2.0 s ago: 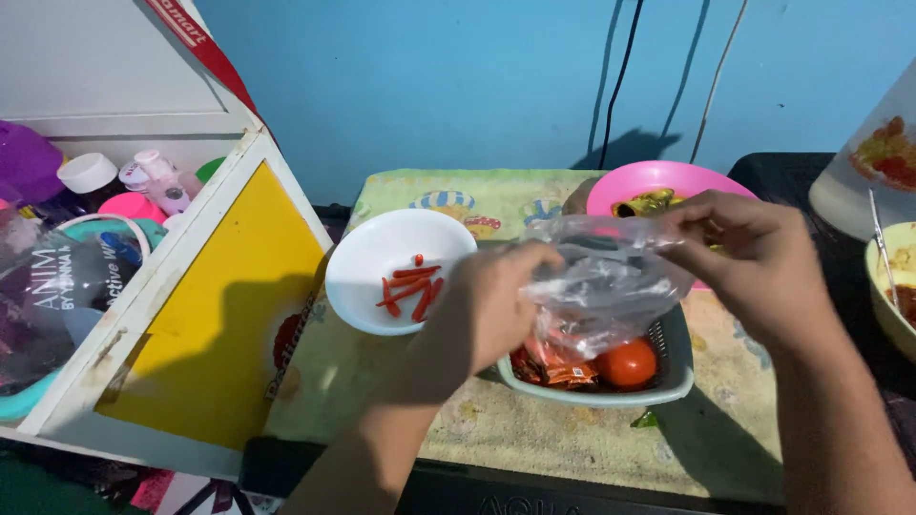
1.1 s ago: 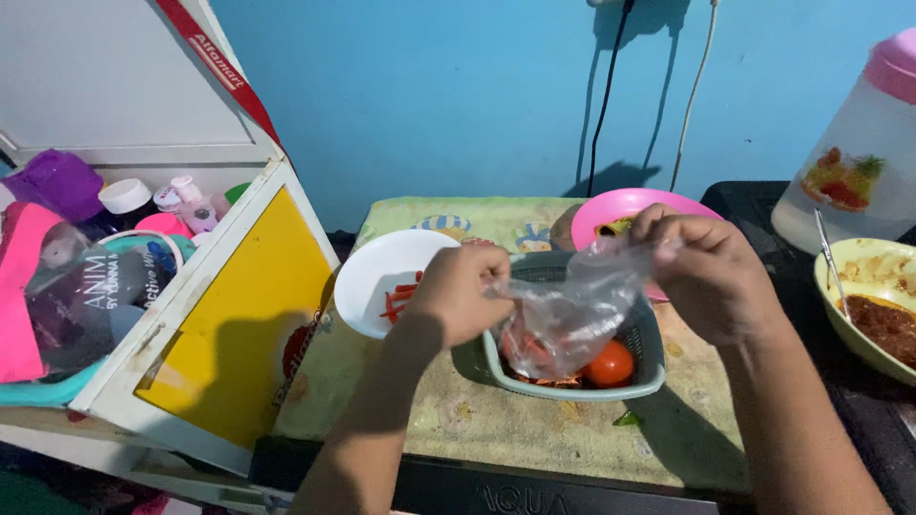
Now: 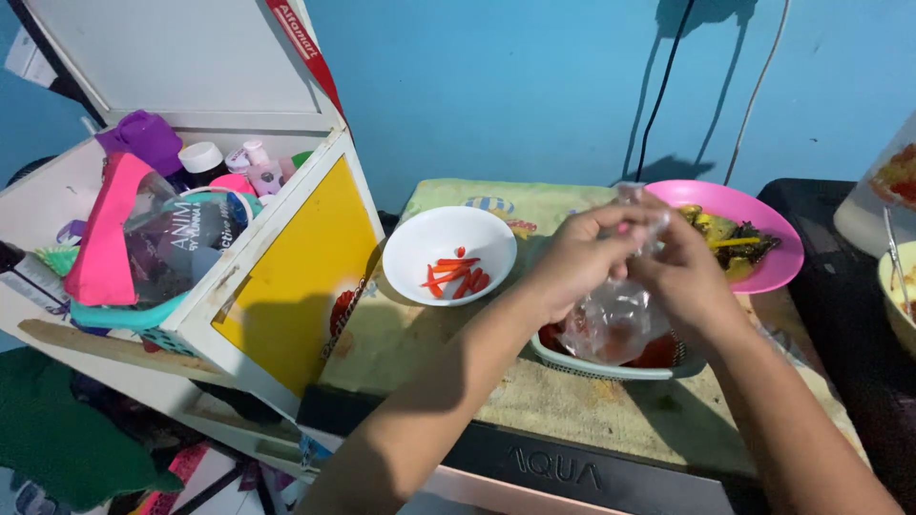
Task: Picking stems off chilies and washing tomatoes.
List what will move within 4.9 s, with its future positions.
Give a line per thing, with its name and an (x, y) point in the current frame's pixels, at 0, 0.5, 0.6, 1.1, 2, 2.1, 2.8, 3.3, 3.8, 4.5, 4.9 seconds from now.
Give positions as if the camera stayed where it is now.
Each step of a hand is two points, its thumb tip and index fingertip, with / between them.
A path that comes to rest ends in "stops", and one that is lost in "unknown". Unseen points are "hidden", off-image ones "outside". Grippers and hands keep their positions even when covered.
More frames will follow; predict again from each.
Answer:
clear plastic bag of chilies: (613, 303) (609, 312) (608, 311) (578, 309) (521, 303) (522, 305) (523, 192) (534, 231) stops
red tomato: (655, 352) (655, 352) (655, 352) (655, 352) (655, 352) (655, 352) (655, 352) (595, 339) (596, 318) (599, 287) (599, 281)
left hand: (644, 233)/(662, 215) (618, 246)/(617, 236) (615, 247)/(610, 242) (555, 246)/(569, 270) (461, 280)/(453, 285) (457, 296)/(459, 295) (493, 200)/(476, 192) (522, 282)/(519, 260) (515, 331)/(532, 316) (575, 333)/(581, 272) (584, 328)/(588, 300)
right hand: (631, 263)/(635, 196) (612, 276)/(651, 232) (617, 279)/(643, 235) (571, 284)/(595, 249) (561, 273)/(582, 268) (565, 270)/(585, 269) (574, 252)/(571, 258) (569, 404)/(544, 358) (592, 341)/(573, 326) (623, 275)/(581, 285) (607, 272)/(572, 289)

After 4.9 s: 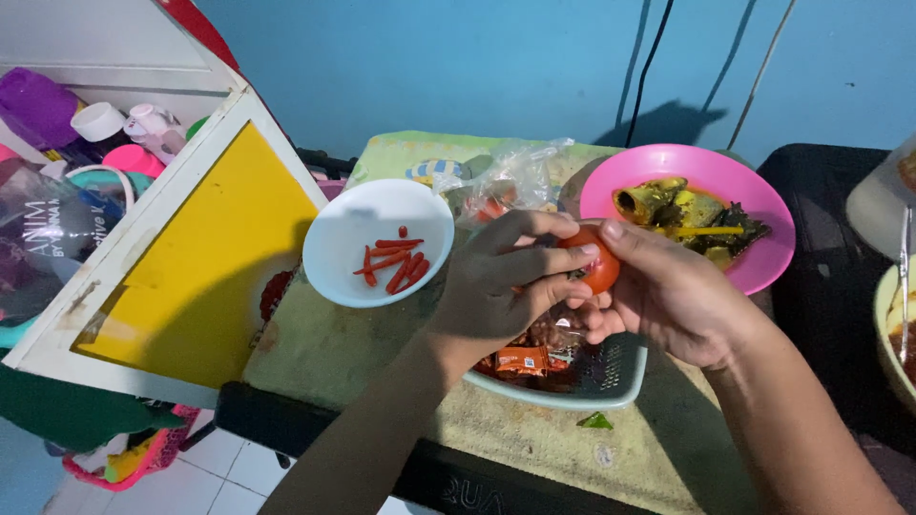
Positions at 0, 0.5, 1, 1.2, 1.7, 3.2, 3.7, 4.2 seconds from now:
red tomato: (591, 260) (576, 260) (559, 269) (549, 267) (627, 212) (541, 250) (521, 229) (533, 230)
red tomato: (497, 294) (497, 294) (497, 294) (497, 294) (497, 294) (535, 194) (565, 218) (568, 221)
left hand: (581, 288)/(586, 256) (564, 272)/(566, 267) (555, 249)/(552, 237) (539, 232)/(541, 228) (528, 240)/(525, 241) (507, 191)/(532, 184) (582, 259)/(554, 193) (578, 254)/(550, 195)
right hand: (611, 220)/(569, 239) (605, 223)/(549, 238) (595, 231)/(549, 242) (583, 235)/(536, 236) (665, 182)/(624, 179) (539, 283)/(577, 220) (579, 242)/(591, 195) (596, 230)/(609, 218)

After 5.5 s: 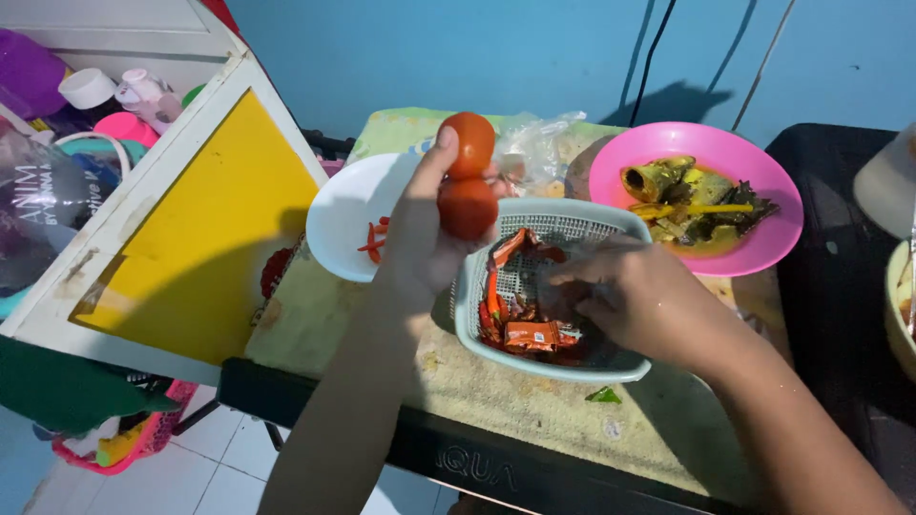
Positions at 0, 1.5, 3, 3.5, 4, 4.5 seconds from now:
red tomato: (467, 207) (517, 269) (468, 247) (512, 270) (511, 277) (499, 264)
red tomato: (467, 145) (564, 226) (502, 195) (546, 210) (545, 214) (532, 202)
small red chili: hidden (534, 317) (534, 317) (542, 308) (549, 299) (556, 291)
left hand: (445, 133)/(488, 164) (550, 230)/(576, 221) (493, 191)/(497, 208) (541, 207)/(555, 210) (546, 217)/(558, 219) (520, 195)/(542, 199)
right hand: (581, 309)/(561, 290) (607, 197)/(597, 184) (572, 215)/(570, 209) (573, 352)/(538, 346) (558, 381)/(556, 361) (577, 310)/(562, 296)

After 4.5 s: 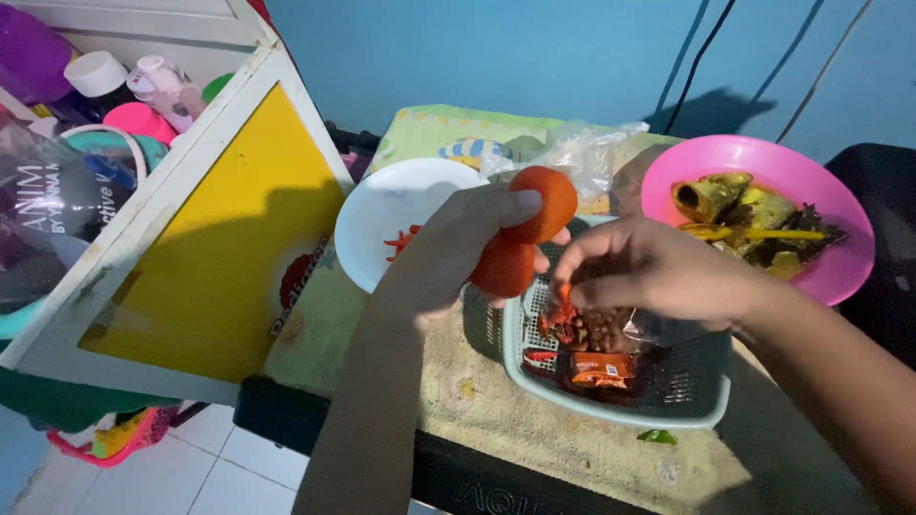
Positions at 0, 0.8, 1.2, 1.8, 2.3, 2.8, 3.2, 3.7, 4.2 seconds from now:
red tomato: (502, 266) (512, 272) (510, 262) (479, 240) (468, 240) (461, 241) (434, 246) (516, 305) (512, 318)
red tomato: (540, 203) (555, 219) (547, 203) (502, 175) (489, 177) (484, 178) (453, 190) (566, 246) (566, 256)
small red chili: (564, 300) (605, 221) (579, 210) (540, 195) (522, 198) hidden hidden hidden hidden
strip of orange seasoning sachets: (600, 369) (600, 369) (600, 369) (600, 369) (600, 369) (600, 369) (600, 369) (642, 379) (609, 327)
left hand: (526, 195)/(548, 198) (540, 203)/(559, 233) (541, 196)/(535, 230) (481, 153)/(521, 176) (473, 157)/(506, 182) (467, 154)/(499, 184) (457, 178)/(449, 225) (556, 238)/(572, 254) (558, 252)/(575, 262)
right hand: (581, 312)/(565, 298) (607, 229)/(596, 231) (575, 214)/(588, 205) (545, 180)/(552, 186) (533, 203)/(518, 163) (546, 188)/(557, 168) (591, 245)/(607, 241) (613, 369)/(590, 349) (619, 297)/(605, 256)

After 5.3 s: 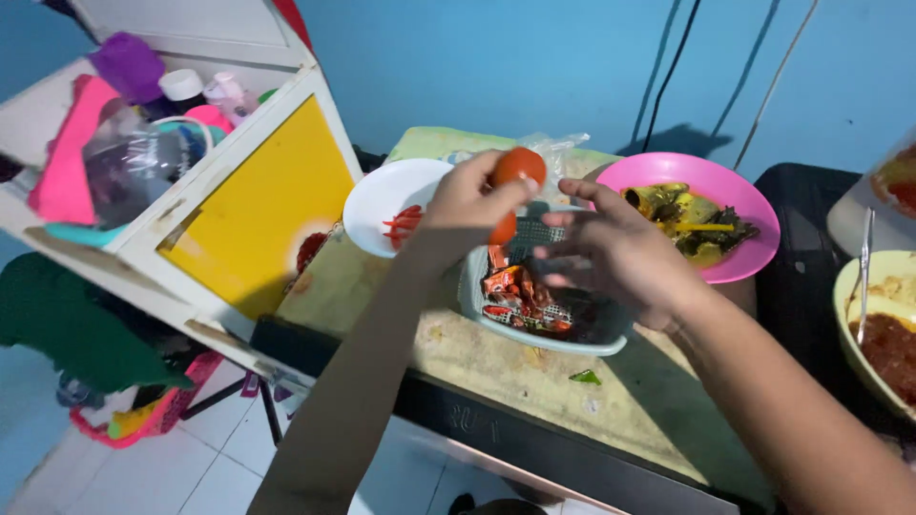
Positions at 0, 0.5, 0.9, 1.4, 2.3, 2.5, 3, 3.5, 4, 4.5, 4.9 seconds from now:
red tomato: (501, 227) (460, 246) (325, 312) (85, 469) outside outside outside outside outside outside outside
red tomato: (520, 172) (512, 232) (394, 248) (153, 402) outside outside outside outside outside outside outside
left hand: (525, 174)/(532, 167) (495, 273)/(478, 219) (298, 313)/(328, 288) outside/(95, 434) outside outside outside outside outside outside outside
right hand: (565, 247)/(554, 189) (516, 217)/(498, 216) (415, 236)/(379, 244) (176, 360)/(132, 413) outside outside outside outside outside outside outside

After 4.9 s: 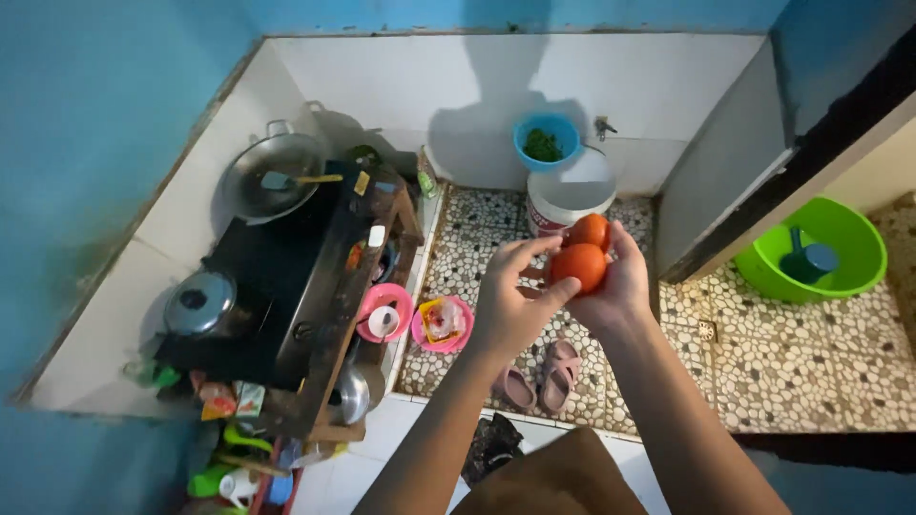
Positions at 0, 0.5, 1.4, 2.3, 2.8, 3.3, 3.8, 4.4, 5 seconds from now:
red tomato: (578, 267) (587, 266) (585, 223) (646, 246) (717, 341) (812, 407) outside outside (806, 273)
red tomato: (591, 233) (603, 235) (638, 228) (705, 265) (745, 380) (840, 454) outside outside (877, 290)
left hand: (575, 281)/(561, 241) (600, 291)/(578, 237) (584, 217)/(588, 215) (653, 236)/(660, 231) (725, 324)/(743, 334) (821, 395)/(843, 405) outside outside (810, 254)/(806, 257)
right hand: (617, 223)/(575, 220) (627, 223)/(589, 224) (660, 219)/(640, 211) (729, 259)/(714, 247) (777, 394)/(772, 368) (875, 481)/(879, 450) outside outside (898, 277)/(881, 271)

